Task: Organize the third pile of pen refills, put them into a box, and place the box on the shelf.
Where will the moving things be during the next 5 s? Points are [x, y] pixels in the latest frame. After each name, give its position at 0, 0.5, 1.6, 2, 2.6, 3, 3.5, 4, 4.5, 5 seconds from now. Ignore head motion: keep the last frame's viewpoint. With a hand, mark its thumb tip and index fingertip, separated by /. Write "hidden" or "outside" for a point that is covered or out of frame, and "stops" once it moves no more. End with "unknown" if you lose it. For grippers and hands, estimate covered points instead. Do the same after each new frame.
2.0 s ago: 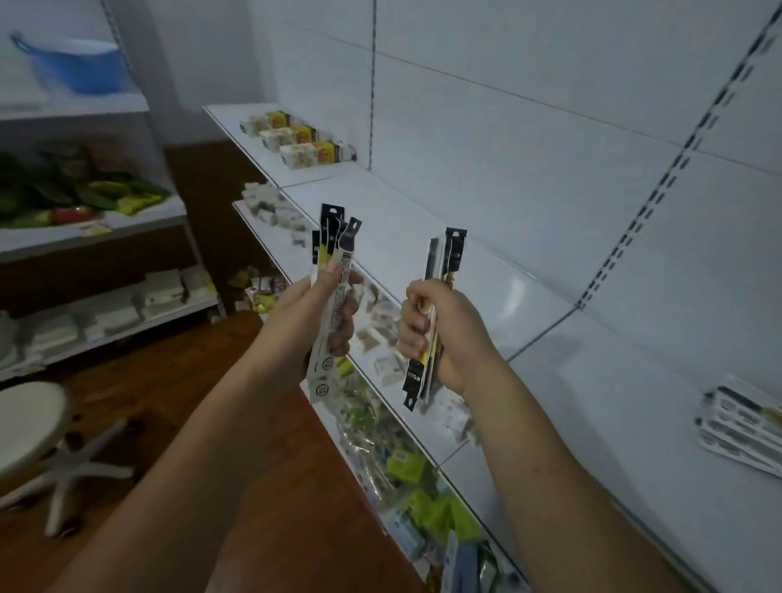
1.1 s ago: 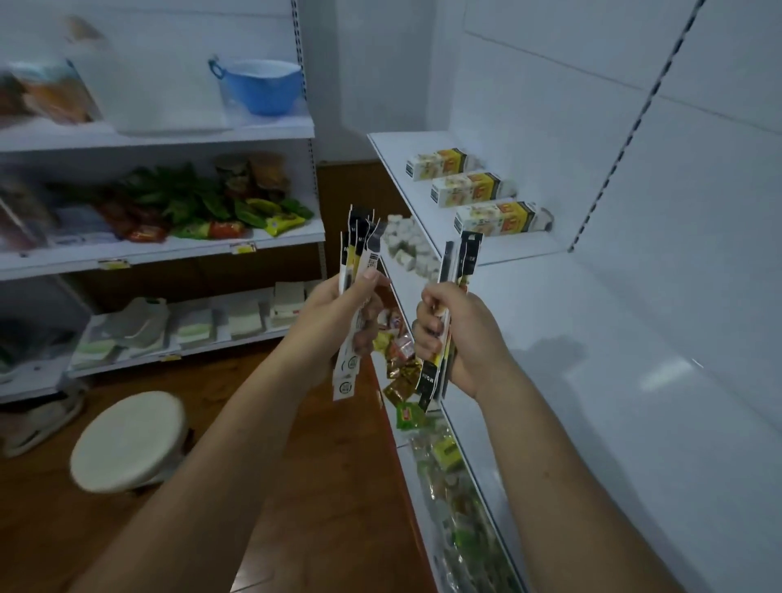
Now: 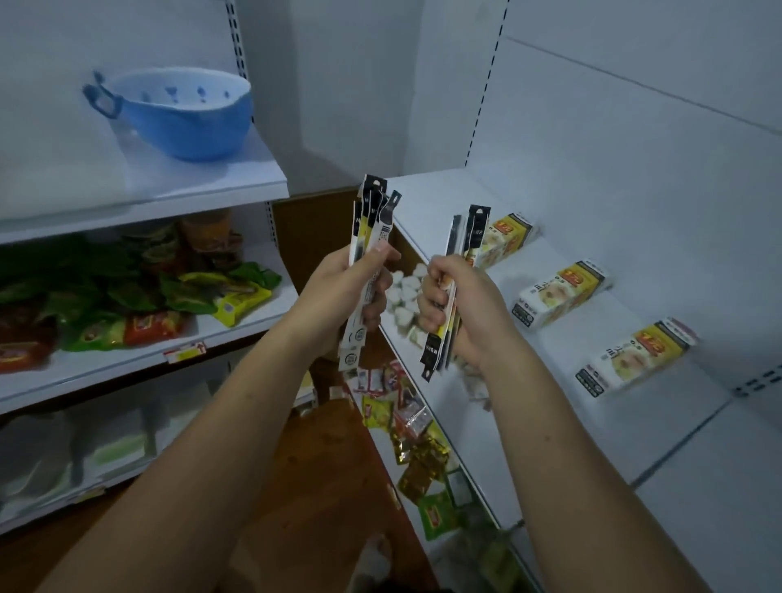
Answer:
yellow and white refill box: [560, 293] [560, 293] [551, 292] [552, 275] [574, 261] [573, 268] [572, 266] stops
bunch of packaged pen refills: [368, 267] [462, 186] [529, 253] [529, 240] [546, 218] [548, 225] [544, 223] stops
bunch of packaged pen refills: [452, 293] [511, 215] [584, 299] [593, 295] [645, 249] [649, 245] [653, 257] [638, 293] [629, 306] [623, 307]
left hand: [385, 245]/[396, 264] [484, 178]/[481, 198] [557, 254]/[559, 255] [565, 232]/[562, 241] [571, 244]/[591, 219] [569, 252]/[586, 229] [566, 250]/[584, 226] [564, 247]/[582, 224] stops
right hand: [429, 266]/[439, 282] [496, 193]/[501, 203] [560, 282]/[553, 282] [575, 266]/[568, 271] [662, 213]/[617, 234] [674, 201]/[639, 228] [658, 223]/[652, 228] [649, 264]/[630, 266] [632, 266]/[641, 277] [617, 284]/[614, 281]

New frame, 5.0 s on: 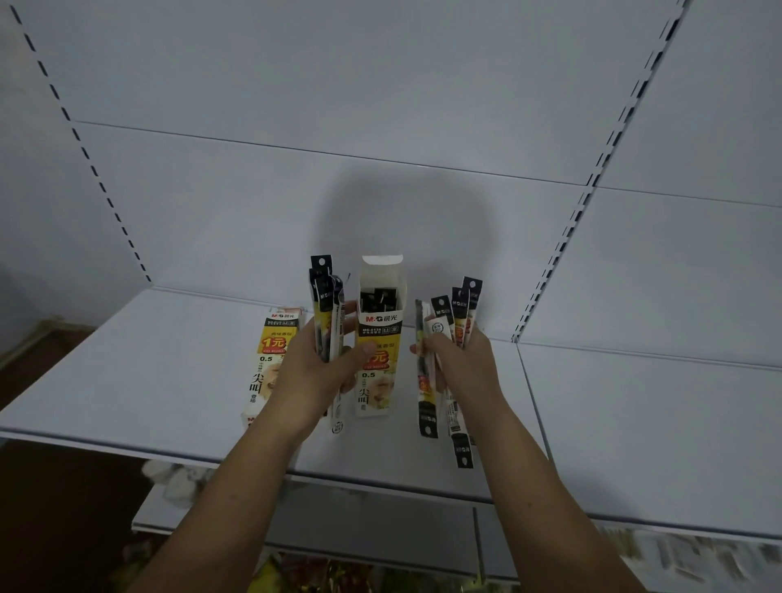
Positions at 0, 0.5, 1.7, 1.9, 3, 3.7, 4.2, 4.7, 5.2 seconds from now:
bunch of packaged pen refills: [450, 361] [450, 352] [463, 330] [470, 270] [428, 255] [433, 264] [438, 240] [434, 256] [430, 241]
right hand: [429, 343]/[424, 341] [427, 324]/[422, 329] [443, 296]/[428, 309] [476, 224]/[441, 261] [390, 240]/[398, 258] [388, 267]/[406, 281] [404, 231]/[428, 257] [387, 262]/[399, 271] [466, 205]/[448, 229]

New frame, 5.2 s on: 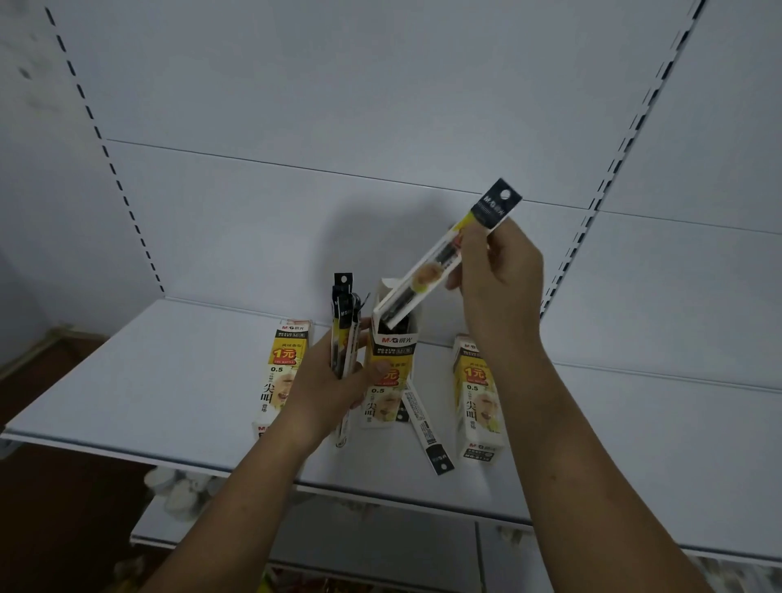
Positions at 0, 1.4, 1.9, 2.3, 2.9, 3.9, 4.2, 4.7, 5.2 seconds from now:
yellow and white refill box: [390, 368] [381, 366] [370, 366] [370, 364] [371, 364] [370, 361] [369, 362] [379, 365] [376, 367]
bunch of packaged pen refills: [345, 350] [335, 347] [321, 348] [322, 349] stops
single packaged pen refill: [425, 429] [425, 429] [419, 417] [397, 416] [415, 421] [429, 335] [445, 323] [436, 248] [401, 275]
single packaged pen refill: [403, 412] [403, 412] [403, 412] [405, 400] [407, 385] [464, 290] [503, 267] [506, 194] [388, 244]
left hand: [383, 361]/[380, 330] [378, 358]/[373, 328] [362, 358]/[357, 324] [361, 358]/[358, 326] [362, 358]/[359, 326] [362, 353]/[360, 326] [362, 353]/[359, 326] [371, 358]/[365, 324] [370, 357]/[366, 324]
right hand: [476, 226]/[459, 248] [392, 321]/[381, 324] [421, 377]/[392, 364] [404, 396]/[393, 383] [427, 388]/[407, 384] [427, 313]/[417, 326] [461, 281]/[439, 303] [444, 223]/[423, 237] [370, 287]/[412, 309]

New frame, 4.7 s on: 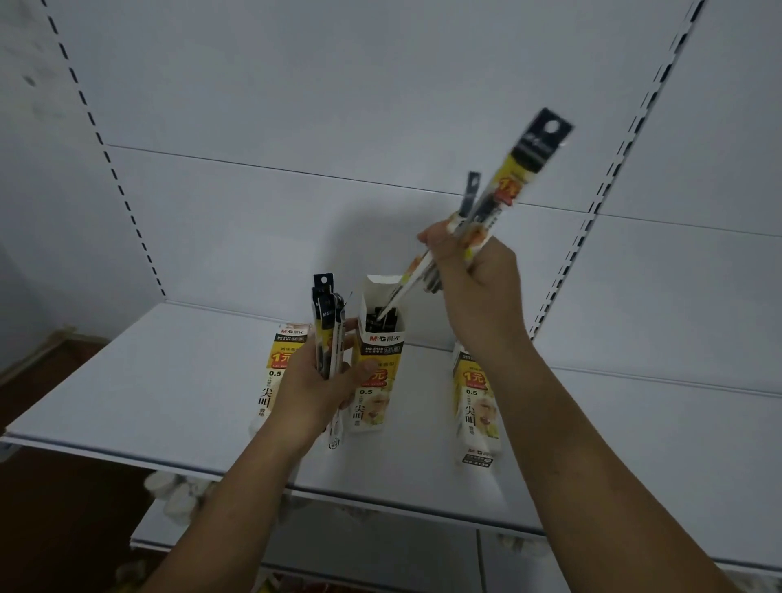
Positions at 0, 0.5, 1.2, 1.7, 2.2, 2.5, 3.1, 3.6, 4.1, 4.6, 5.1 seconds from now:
yellow and white refill box: [378, 369] [373, 370] [371, 367] [372, 366] [372, 369] [369, 369] [372, 367] [370, 368] [363, 368] [362, 374] [358, 381]
single packaged pen refill: [430, 253] [397, 280] hidden hidden hidden hidden hidden hidden hidden hidden hidden
single packaged pen refill: [499, 199] [382, 249] [380, 271] [427, 234] [435, 240] [421, 263] hidden hidden hidden hidden hidden
left hand: [370, 362]/[364, 328] [369, 362]/[364, 328] [367, 360]/[362, 328] [368, 363]/[364, 329] [369, 362]/[363, 328] [368, 363]/[364, 328] [369, 362]/[366, 330] [370, 362]/[367, 332] [366, 362]/[364, 335] [346, 370]/[359, 361] [372, 361]/[361, 355]
right hand: [441, 228]/[421, 241] [367, 291]/[410, 314] [397, 285]/[395, 300] [436, 244]/[428, 223] [427, 252]/[435, 241] [408, 281]/[420, 264] [398, 300]/[393, 297] [377, 317]/[394, 345] [369, 306]/[371, 311] [333, 336]/[342, 338] [362, 314]/[360, 334]

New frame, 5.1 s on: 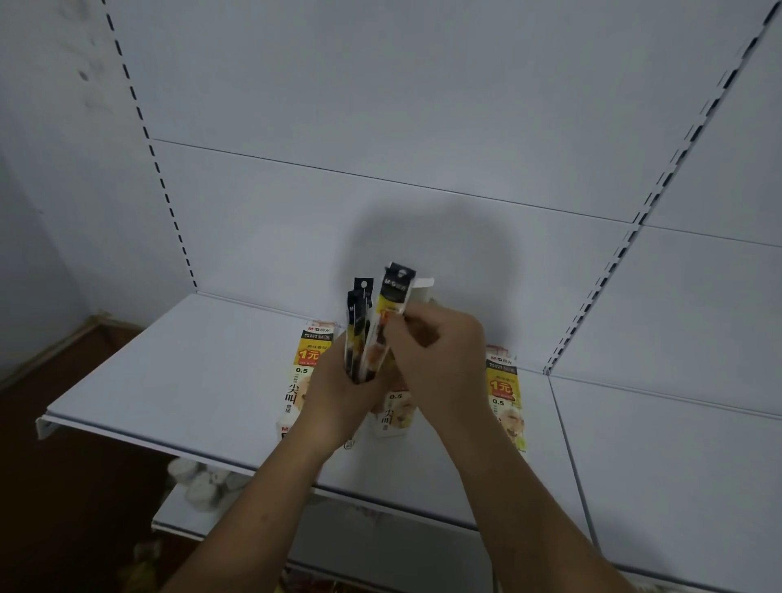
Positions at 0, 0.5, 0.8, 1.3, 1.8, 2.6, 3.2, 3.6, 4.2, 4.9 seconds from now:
yellow and white refill box: [397, 389] [403, 373] [419, 368] [432, 368] [428, 370] [422, 368] [422, 368] [422, 368] [422, 368] [413, 376]
bunch of packaged pen refills: [357, 348] [352, 352] [356, 351] [358, 349] [353, 350] [338, 372] [353, 375] [351, 373] [350, 382] [356, 354]
few packaged pen refills: [385, 322] [488, 265] [441, 285] [431, 309] hidden hidden hidden hidden hidden hidden
pair of packaged pen refills: hidden hidden hidden hidden hidden hidden [371, 378] [376, 383] [408, 363] [487, 255]
left hand: [400, 365]/[389, 359] [397, 363]/[387, 326] [400, 367]/[391, 328] [400, 365]/[389, 321] [397, 357]/[395, 323] [352, 350]/[371, 365] [361, 342]/[397, 405] [358, 344]/[388, 394] [365, 349]/[398, 383] [408, 365]/[385, 322]
right hand: [394, 317]/[391, 338] [517, 259]/[497, 255] [458, 284]/[442, 288] [425, 307]/[432, 314] [423, 317]/[413, 318] [438, 314]/[422, 305] [374, 340]/[373, 351] [390, 345]/[393, 367] [423, 329]/[420, 342] [511, 233]/[504, 243]

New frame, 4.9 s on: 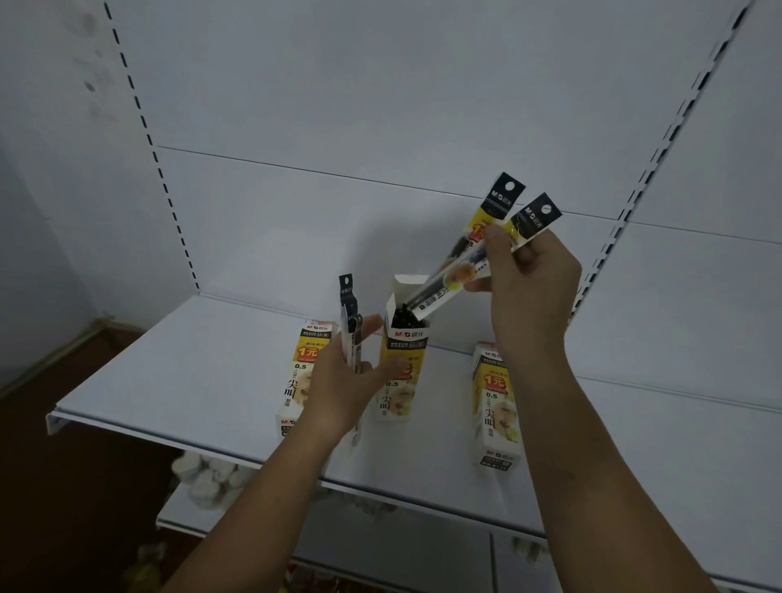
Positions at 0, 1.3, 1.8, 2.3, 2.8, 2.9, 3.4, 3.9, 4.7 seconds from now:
pair of packaged pen refills: [474, 251] [438, 271] [424, 269] [426, 282] [417, 293] [416, 296] [410, 294] [412, 293] [409, 310]
left hand: [402, 358]/[380, 318] [398, 357]/[389, 327] stops
right hand: [496, 229]/[491, 239] [442, 254]/[437, 247] [426, 247]/[418, 239] [428, 264]/[421, 259] [410, 289]/[422, 295] [407, 290]/[424, 301] [409, 318]/[407, 321] [406, 290]/[414, 284] [411, 310]/[415, 322]

